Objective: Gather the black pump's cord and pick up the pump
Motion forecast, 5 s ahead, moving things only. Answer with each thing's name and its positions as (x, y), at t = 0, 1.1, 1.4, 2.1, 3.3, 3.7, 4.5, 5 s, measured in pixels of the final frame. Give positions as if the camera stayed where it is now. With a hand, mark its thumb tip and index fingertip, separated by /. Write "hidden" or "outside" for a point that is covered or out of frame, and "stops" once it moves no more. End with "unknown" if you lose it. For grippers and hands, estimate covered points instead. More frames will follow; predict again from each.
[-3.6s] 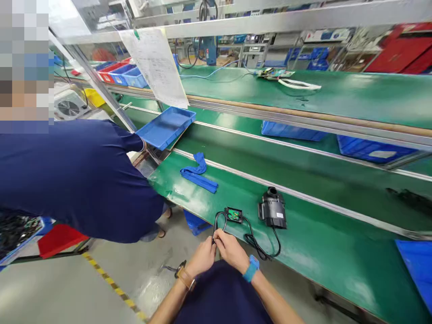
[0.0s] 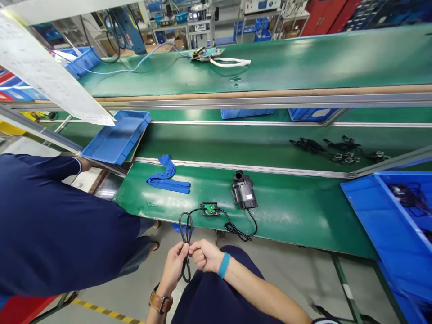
thin black power cord: (186, 245) (193, 191) (200, 176) (195, 178) stops
black pump cord: (238, 230) (236, 227) (238, 216) (232, 207) (245, 212) (246, 211) (243, 209) (240, 211)
small black box with green circuit board: (210, 209) (221, 196) (229, 189) stops
left hand: (190, 242)/(191, 249) (200, 187)/(199, 192) (207, 179)/(204, 178) (234, 199)/(229, 208) (247, 206)/(237, 206) (247, 207)/(238, 208) (243, 201)/(236, 204) (241, 205)/(234, 206)
right hand: (190, 249)/(196, 251) (237, 235)/(237, 229) (235, 219)/(239, 225) (234, 210)/(230, 216) (246, 211)/(248, 217) (247, 213)/(254, 215) (247, 202)/(249, 208) (238, 210)/(246, 213)

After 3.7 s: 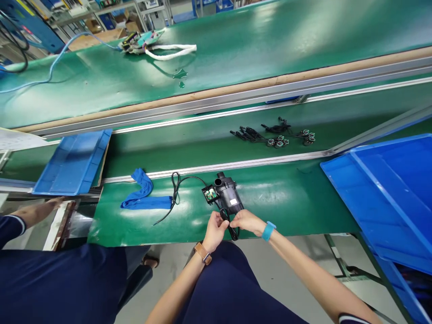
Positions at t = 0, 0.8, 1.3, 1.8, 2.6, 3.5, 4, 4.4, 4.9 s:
black pump cord: (229, 223) (225, 220) (223, 222) (225, 222) (226, 223) (230, 218) (226, 230) (225, 232) (240, 247)
black twist tie: hidden hidden hidden hidden hidden (240, 220) (260, 203) (256, 195) (256, 195)
left hand: (230, 219)/(222, 219) (224, 213)/(220, 215) (224, 217)/(218, 217) (224, 216)/(219, 217) (225, 215)/(219, 216) (220, 212)/(219, 215) (229, 211)/(226, 219) (224, 211)/(217, 211) (237, 192)/(223, 193)
right hand: (231, 224)/(238, 225) (230, 212)/(233, 217) (222, 221)/(230, 222) (229, 211)/(234, 223) (222, 215)/(232, 225) (241, 222)/(240, 228) (262, 202)/(259, 205) (224, 207)/(238, 192) (232, 205)/(238, 193)

